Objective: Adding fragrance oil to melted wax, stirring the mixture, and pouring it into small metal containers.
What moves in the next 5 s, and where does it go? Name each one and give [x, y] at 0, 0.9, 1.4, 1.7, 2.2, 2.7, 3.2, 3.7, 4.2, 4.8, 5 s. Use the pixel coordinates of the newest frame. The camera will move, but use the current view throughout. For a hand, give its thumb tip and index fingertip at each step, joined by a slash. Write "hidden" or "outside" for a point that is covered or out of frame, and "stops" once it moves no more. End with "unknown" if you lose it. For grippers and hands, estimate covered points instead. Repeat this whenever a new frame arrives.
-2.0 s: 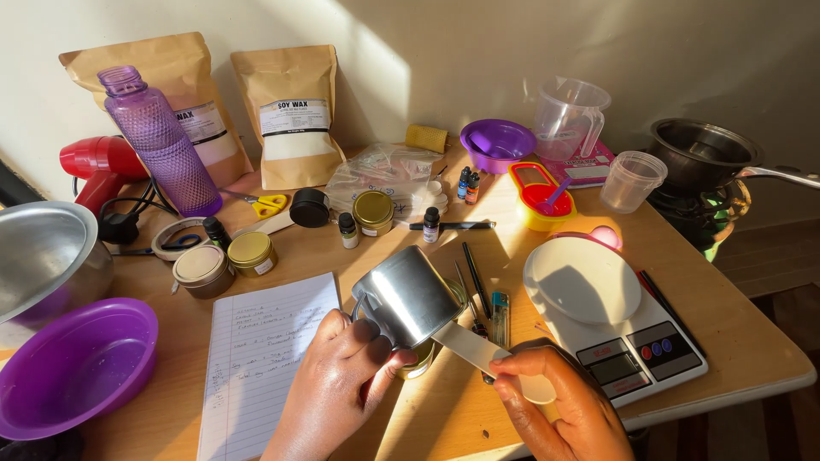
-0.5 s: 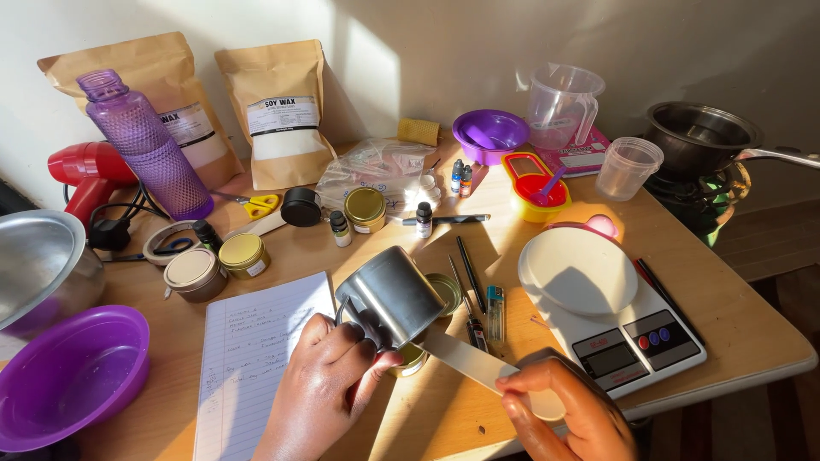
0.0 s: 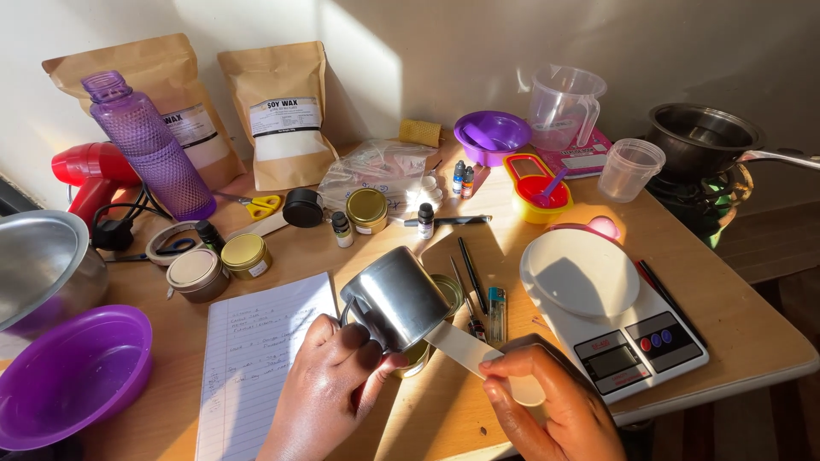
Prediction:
wooden stirring stick: [477, 357] [489, 376] [480, 377] [466, 356] [481, 363] [487, 377] [474, 359] [467, 350] [478, 361] [480, 371] [465, 352]
left hand: [395, 360]/[380, 367] [391, 354]/[370, 367] [392, 355]/[362, 371] [395, 361]/[370, 372] [387, 354]/[355, 370] [394, 355]/[368, 369] [396, 357]/[378, 366] [393, 358]/[380, 365] [391, 355]/[376, 364] [393, 355]/[366, 370] [399, 359]/[394, 364]
right hand: [493, 383]/[487, 373] [516, 400]/[501, 396] [509, 403]/[499, 405] [485, 390]/[478, 372] [506, 392]/[497, 382] [521, 402]/[511, 400] [495, 389]/[488, 376] [485, 380]/[476, 365] [503, 397]/[496, 381] [504, 397]/[495, 390] [478, 387]/[476, 367]

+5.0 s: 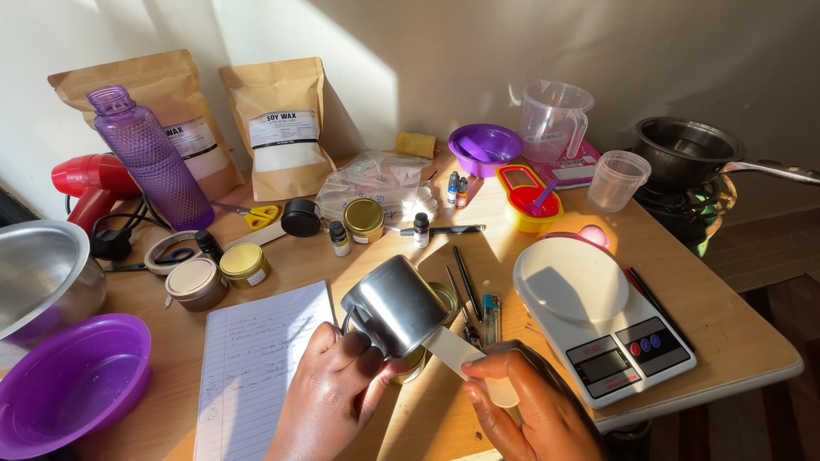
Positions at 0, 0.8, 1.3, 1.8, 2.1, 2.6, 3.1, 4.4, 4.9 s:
steel mug with handle: [393, 306] [384, 303] [386, 303] [369, 296] [358, 302] [339, 300] [334, 307] [322, 309] [315, 315]
wooden stirring stick: [461, 357] [470, 366] [457, 354] [480, 376] [487, 372] [485, 370] [490, 365] [493, 354] [489, 339]
left hand: [396, 365]/[392, 370] [391, 360]/[366, 375] [392, 361]/[358, 382] [367, 343]/[328, 374] [331, 330]/[320, 361] [286, 317]/[296, 348] [277, 320]/[288, 342] [268, 325]/[280, 352] [256, 330]/[268, 358]
right hand: [474, 391]/[472, 372] [495, 391]/[490, 388] [479, 377]/[472, 377] [519, 405]/[510, 406] [529, 397]/[523, 400] [527, 393]/[519, 392] [533, 391]/[523, 388] [559, 362]/[535, 362] [560, 340]/[532, 345]

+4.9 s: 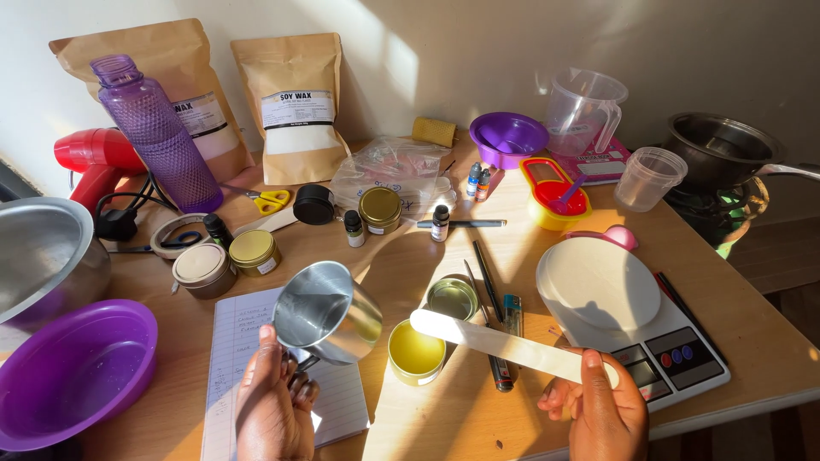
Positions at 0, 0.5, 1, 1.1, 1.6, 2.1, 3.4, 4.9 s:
steel mug with handle: [327, 314] [249, 329] [229, 344] [230, 345] stops
wooden stirring stick: [514, 348] [511, 340] [519, 334] [519, 335] [516, 330] [508, 371] [539, 379] [512, 330]
left hand: [264, 329]/[277, 360] [192, 365]/[222, 371] [175, 388]/[214, 385] [176, 388]/[212, 383] [186, 383]/[226, 391] [264, 433]/[256, 423] [440, 380]/[363, 329] [438, 383]/[368, 327]
right hand: [594, 355]/[561, 357] [593, 345]/[565, 353] [601, 346]/[571, 346] [602, 347]/[570, 346] [603, 353]/[561, 336] [582, 425]/[574, 411] [623, 432]/[615, 415] [533, 374]/[521, 347]

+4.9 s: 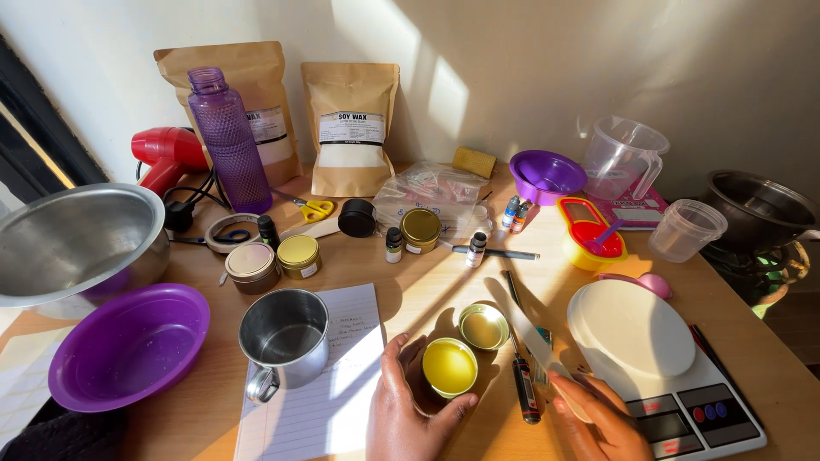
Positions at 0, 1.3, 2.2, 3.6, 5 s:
wooden stirring stick: [547, 359] [510, 338] stops
left hand: [474, 399]/[410, 336] [423, 391]/[427, 346] [398, 386]/[409, 347] [394, 390]/[406, 343] [401, 394]/[411, 342]
right hand: [565, 404]/[554, 377] [446, 402]/[473, 337] [456, 405]/[482, 334] [459, 405]/[484, 338] [456, 407]/[488, 337]

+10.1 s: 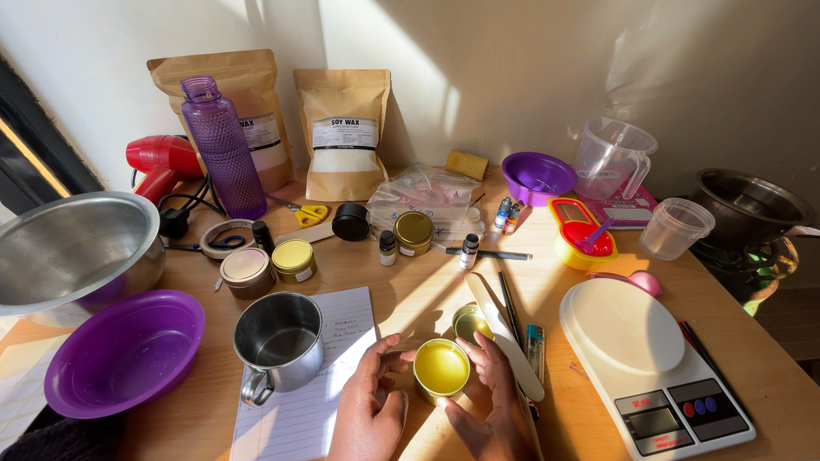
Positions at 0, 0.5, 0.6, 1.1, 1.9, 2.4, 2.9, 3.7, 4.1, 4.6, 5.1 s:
open gold tin of yellow wax: [441, 371] [442, 371] [443, 371] [443, 372] [448, 366] [449, 363] [440, 361] [441, 358] stops
left hand: [389, 397]/[399, 340] [392, 403]/[404, 341] [395, 404]/[407, 343] [394, 405]/[407, 345] [405, 409]/[415, 345] [408, 413]/[416, 345] [393, 399]/[404, 348] [401, 364]/[412, 327] [403, 339]/[422, 325] [395, 352]/[419, 334] [397, 348]/[415, 332]
right hand: [447, 401]/[476, 334] [445, 404]/[482, 339] [446, 402]/[481, 339] [447, 404]/[480, 339] [453, 401]/[485, 341] [452, 396]/[486, 338] [448, 390]/[475, 329] [436, 388]/[461, 318] [440, 394]/[464, 321] [441, 383]/[471, 321] [442, 386]/[472, 323]

